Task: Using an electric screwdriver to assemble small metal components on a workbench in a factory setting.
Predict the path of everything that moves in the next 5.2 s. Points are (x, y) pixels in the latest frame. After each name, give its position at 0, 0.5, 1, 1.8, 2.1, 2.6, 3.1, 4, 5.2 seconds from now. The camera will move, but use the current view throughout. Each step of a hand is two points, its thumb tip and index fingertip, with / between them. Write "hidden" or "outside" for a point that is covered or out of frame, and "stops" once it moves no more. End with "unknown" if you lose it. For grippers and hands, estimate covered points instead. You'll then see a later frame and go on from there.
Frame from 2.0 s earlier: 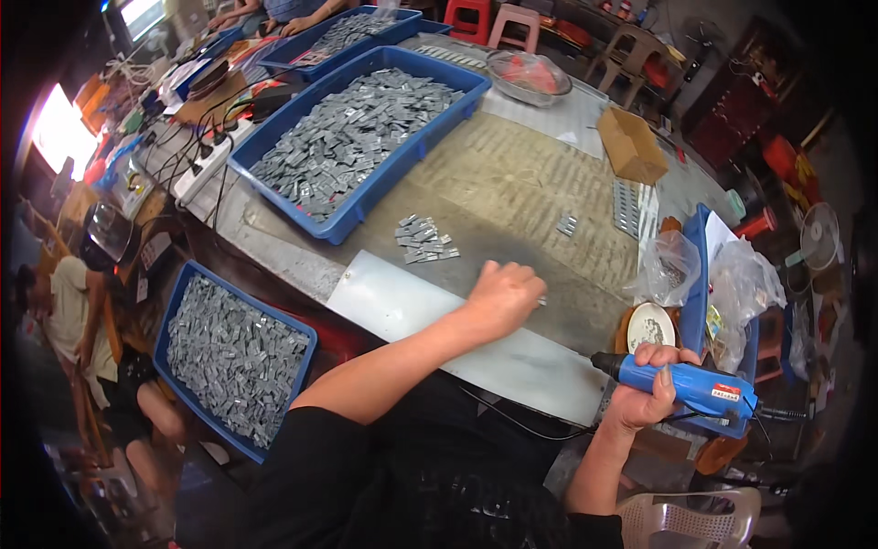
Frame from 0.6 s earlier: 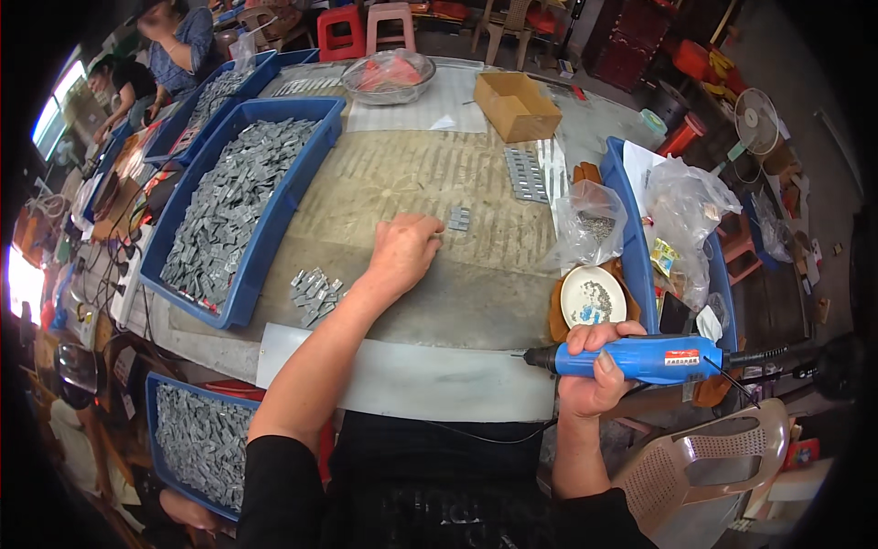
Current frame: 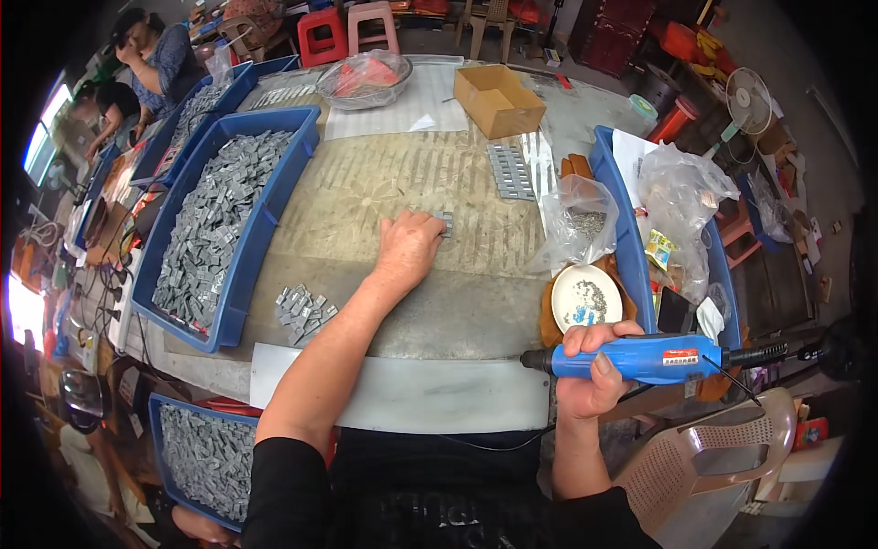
blue electric screwdriver: (632, 358) (635, 356) (634, 342) (636, 358) (646, 378) (682, 376) (672, 330) (670, 352) (624, 367)
small gray metal plate: (443, 232) hidden hidden hidden (459, 305) (448, 313) (446, 313) hidden (445, 315)
left hand: (437, 240)/(440, 233) (446, 247)/(447, 240) (458, 275)/(462, 269) (459, 297)/(463, 292) (443, 307)/(452, 300) (441, 318)/(447, 307) (436, 319)/(443, 305) (458, 332)/(462, 314) (484, 377)/(482, 374)
right hand: (600, 362)/(625, 321) (615, 353)/(629, 312) (631, 335)/(631, 302) (631, 350)/(637, 315) (630, 377)/(647, 330) (652, 354)/(685, 330) (639, 313)/(663, 294) (635, 338)/(664, 305) (605, 369)/(619, 322)

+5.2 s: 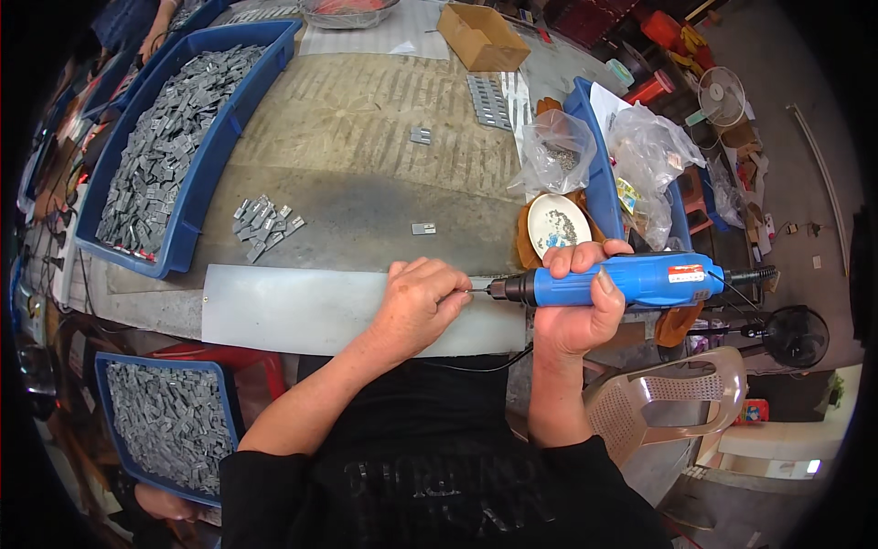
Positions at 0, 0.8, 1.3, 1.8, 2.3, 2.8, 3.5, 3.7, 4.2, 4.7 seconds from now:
blue electric screwdriver: (620, 281) (615, 284) (614, 284) (622, 274) (572, 199) (538, 182) (531, 183) (531, 180) (498, 163) (534, 188)
left hand: (463, 298)/(461, 294) (459, 299)/(457, 296) (457, 299)/(457, 295) (429, 268)/(431, 245) (421, 238)/(423, 224) stops
right hand: (603, 281)/(613, 240) (590, 283)/(608, 239) (585, 283)/(604, 240) (591, 270)/(612, 226) (502, 196)/(537, 158) (475, 184)/(505, 154) (470, 183)/(497, 154) (469, 184)/(497, 154) (436, 182)/(458, 155) (475, 192)/(504, 160)

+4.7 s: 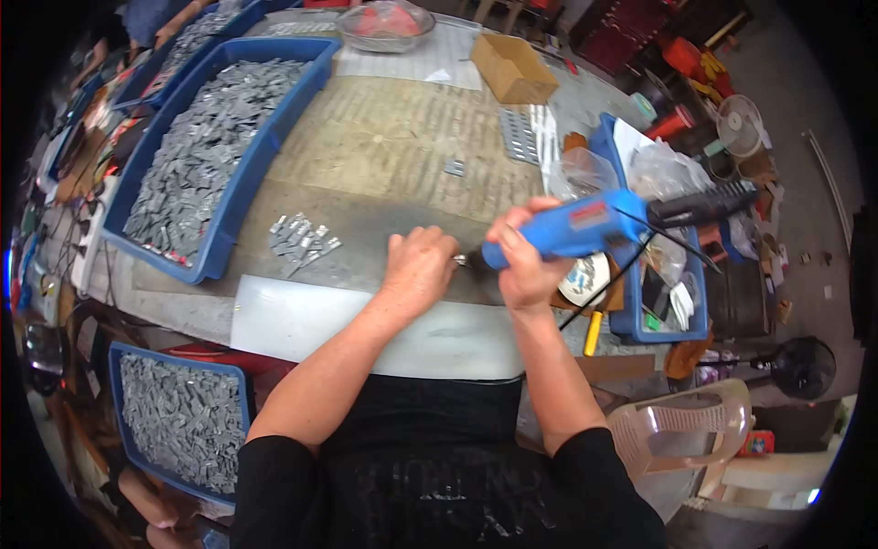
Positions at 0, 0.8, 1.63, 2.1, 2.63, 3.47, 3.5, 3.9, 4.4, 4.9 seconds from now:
blue electric screwdriver: (565, 231) hidden (626, 342) (630, 335) (632, 328) (640, 339) (642, 339) (673, 342) (669, 304) (660, 293)
small gray metal plate: (454, 172) (454, 172) (454, 172) (454, 172) (455, 175) (454, 185) (456, 191) (456, 232) (454, 251) (455, 252)
left hand: (455, 266)/(457, 256) (293, 261)/(288, 253) (288, 258)/(284, 250) (411, 188)/(415, 175) (450, 179)/(451, 171) (449, 191)/(448, 185) (448, 194)/(448, 188) (446, 235)/(446, 226) (443, 261)/(447, 247) (451, 277)/(456, 260)

